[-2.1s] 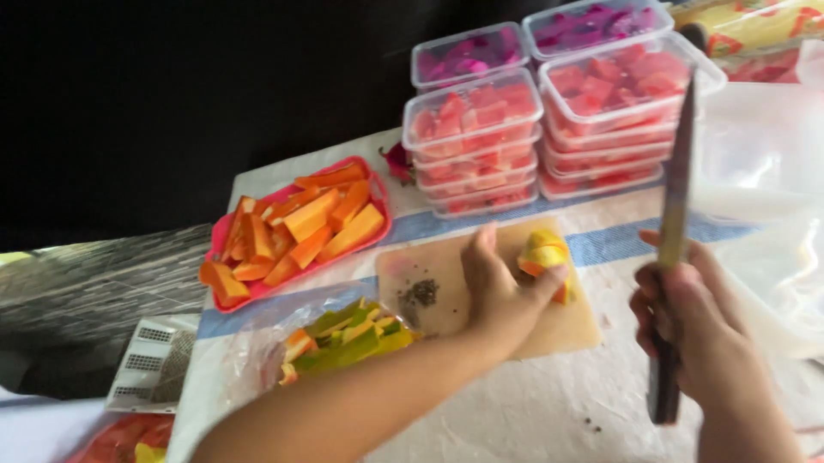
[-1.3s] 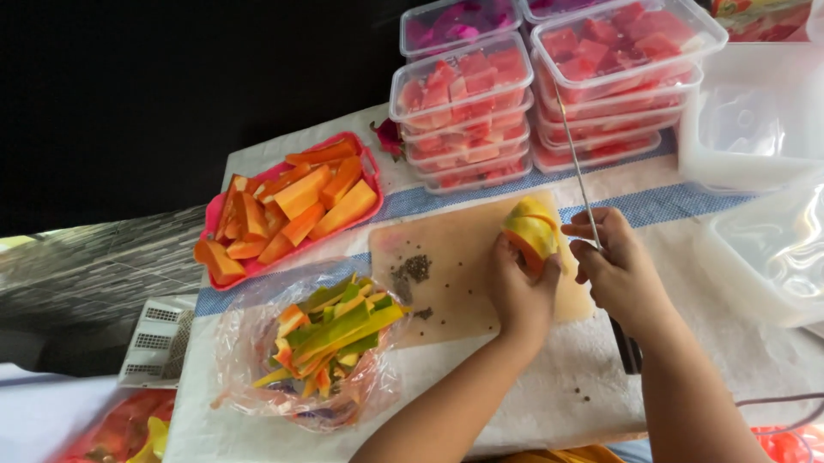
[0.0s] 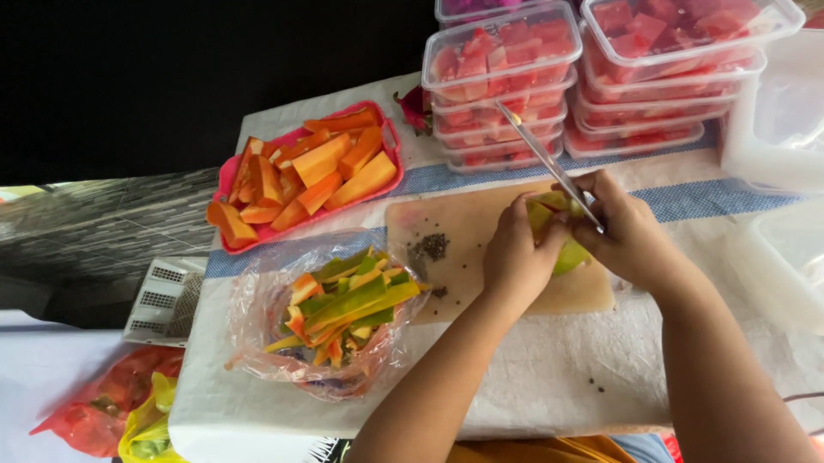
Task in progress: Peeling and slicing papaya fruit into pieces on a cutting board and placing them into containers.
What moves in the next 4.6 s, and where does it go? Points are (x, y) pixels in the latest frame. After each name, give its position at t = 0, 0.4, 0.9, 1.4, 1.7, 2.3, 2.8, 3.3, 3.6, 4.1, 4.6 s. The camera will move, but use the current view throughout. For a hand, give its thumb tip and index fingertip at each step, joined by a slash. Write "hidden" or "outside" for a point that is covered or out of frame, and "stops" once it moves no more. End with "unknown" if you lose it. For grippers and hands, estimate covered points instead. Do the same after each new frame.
kitchen knife with black handle: (577, 197) (610, 185) (668, 195) (653, 227) (662, 279) (578, 266) (571, 264) (567, 270) (583, 237) (385, 294) (295, 366)
papaya wedge: (561, 244) (552, 264) (538, 260) (554, 295) (554, 295) (559, 298) (555, 302) (526, 282) (496, 284) (315, 292) (284, 293)
papaya wedge: (556, 210) (585, 211) (605, 216) (620, 243) (613, 239) stops
left hand: (560, 217)/(541, 199) (530, 239)/(497, 213) (487, 241)/(464, 221) (502, 234)/(491, 211) (514, 258)/(506, 233) (527, 309)/(504, 288) (532, 297)/(530, 286) (499, 271)/(528, 267) (462, 257)/(513, 251) (282, 264)/(293, 248) (248, 272)/(277, 273)
right hand: (574, 228)/(576, 198) (601, 215)/(615, 183) (642, 228)/(653, 196) (649, 264)/(654, 238) (631, 295)/(645, 264) (563, 277)/(571, 280) (547, 283)/(558, 275) (538, 280)/(553, 247) (552, 274)/(553, 267) (412, 327)/(394, 275) (337, 388)/(302, 337)

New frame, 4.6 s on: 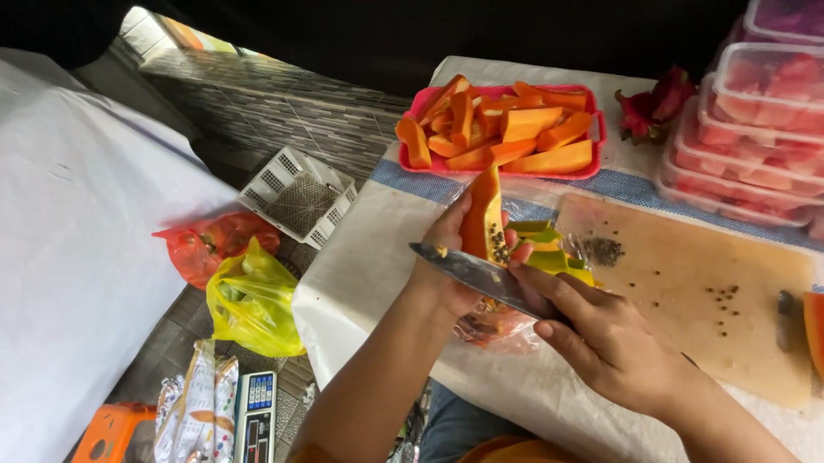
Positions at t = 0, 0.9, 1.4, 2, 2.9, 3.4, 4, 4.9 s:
kitchen knife with black handle: (505, 287) (509, 252) (527, 242) (548, 241) (559, 247) (514, 287) (510, 284) (523, 229)
papaya wedge: (485, 221) (494, 248) (493, 249) (477, 262) (476, 241) (481, 223) (481, 225) (512, 279)
left hand: (472, 188)/(497, 200) (483, 208)/(496, 219) (489, 204)/(508, 221) (474, 220)/(488, 214) (473, 190)/(500, 189) (456, 176)/(483, 177) (451, 175)/(481, 175) (519, 202)/(547, 224)
right hand: (544, 324)/(518, 265) (544, 287)/(522, 233) (546, 270)/(530, 221) (562, 254)/(538, 225) (572, 258)/(548, 212) (552, 326)/(522, 256) (545, 317)/(523, 252) (566, 275)/(542, 219)

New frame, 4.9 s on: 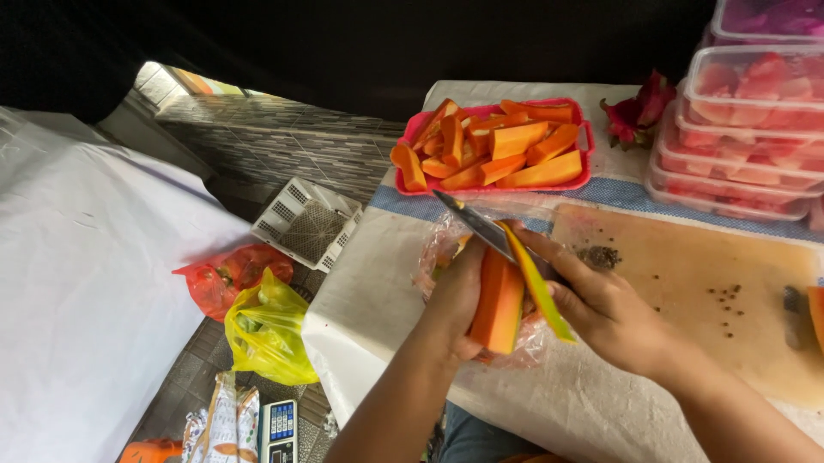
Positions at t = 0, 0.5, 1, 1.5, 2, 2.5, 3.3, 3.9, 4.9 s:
kitchen knife with black handle: (505, 244) (532, 264) (506, 279) (516, 284) (488, 325) (498, 324) (495, 307) (501, 280) (510, 257)
papaya wedge: (498, 293) (480, 313) (441, 319) (408, 307) (471, 254) (472, 254) (465, 254) (476, 277) (478, 279)
left hand: (496, 220)/(526, 238) (501, 252)/(522, 271) (480, 269)/(493, 270) (435, 241)/(461, 256) (469, 194)/(478, 214) (467, 203)/(486, 218) (450, 205)/(456, 197) (464, 226)/(473, 212) (520, 312)/(534, 274)
right hand: (548, 286)/(523, 233) (551, 282)/(512, 262) (519, 278)/(545, 321) (510, 243)/(507, 301) (528, 361)/(495, 281) (532, 355)/(502, 282) (514, 335)/(496, 263) (520, 311)/(508, 254) (527, 298)/(525, 228)

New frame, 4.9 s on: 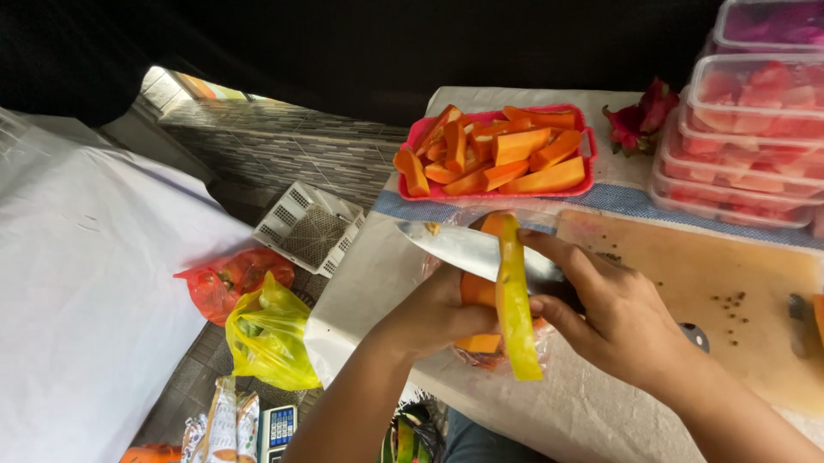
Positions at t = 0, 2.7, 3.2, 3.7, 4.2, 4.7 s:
kitchen knife with black handle: (515, 264) hidden hidden outside outside outside
papaya wedge: (484, 286) (456, 160) (457, 167) stops
papaya wedge: (819, 320) (819, 320) (819, 320) (819, 320) (819, 320) outside
left hand: (526, 318)/(539, 281) (484, 157)/(469, 124) (487, 199)/(479, 144) (616, 124)/(600, 116) outside/(791, 268) outside/(823, 303)

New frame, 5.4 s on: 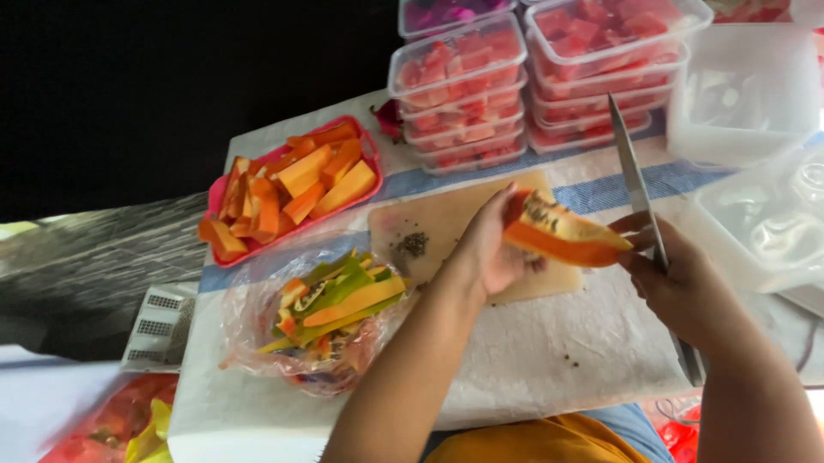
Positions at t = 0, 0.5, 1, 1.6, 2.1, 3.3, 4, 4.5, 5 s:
kitchen knife with black handle: (650, 225) (558, 211) (306, 364) (314, 357) (313, 347) (316, 307) (319, 298) (320, 298) (303, 287)
papaya wedge: (564, 233) (440, 321) (260, 297) (267, 299) (253, 310) (283, 316) (290, 315) (285, 315) (298, 310)
left hand: (515, 183)/(544, 209) (413, 331)/(450, 263) (227, 284)/(259, 275) (236, 285)/(262, 265) (217, 295)/(244, 281) (253, 289)/(278, 285) (258, 292)/(277, 284) (252, 292)/(274, 281) (264, 290)/(282, 272)
right hand: (624, 255)/(613, 238) (540, 249)/(516, 227) (338, 381)/(301, 323) (337, 371)/(300, 313) (332, 363)/(303, 312) (328, 324)/(301, 283) (328, 320)/(303, 278) (326, 316)/(303, 277) (307, 310)/(285, 271)

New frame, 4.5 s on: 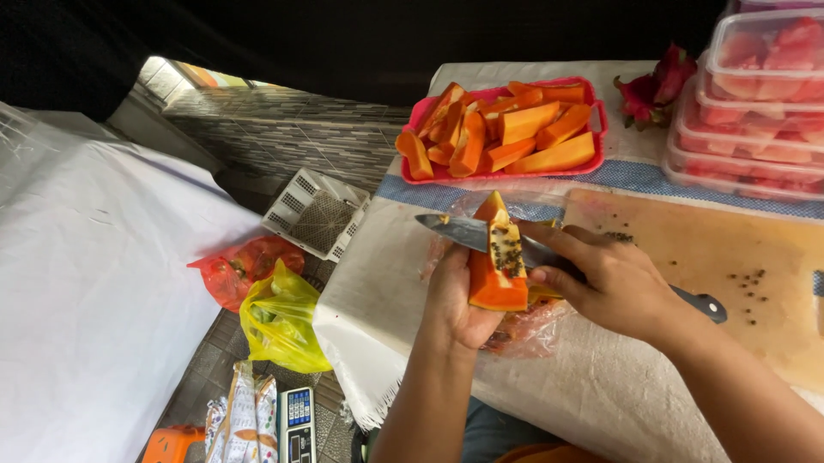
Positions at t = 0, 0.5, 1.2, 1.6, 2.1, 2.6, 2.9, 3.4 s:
kitchen knife with black handle: (534, 252) (527, 235) (514, 209) (511, 199) (533, 200) (578, 297) (525, 314) (506, 313)
papaya wedge: (498, 253) (498, 253) (469, 243) (480, 242) (423, 252) (491, 239) (514, 241) (485, 241)
left hand: (476, 217)/(502, 217) (476, 219)/(498, 210) (477, 209)/(490, 183) (487, 210)/(491, 183) (398, 225)/(430, 197) (456, 189)/(482, 199) (463, 191)/(516, 175) (448, 195)/(478, 199)
right hand: (537, 273)/(522, 224) (523, 259)/(513, 211) (535, 223)/(506, 176) (527, 212)/(500, 185) (552, 233)/(512, 214) (595, 317)/(548, 265) (562, 357)/(530, 283) (549, 355)/(520, 282)

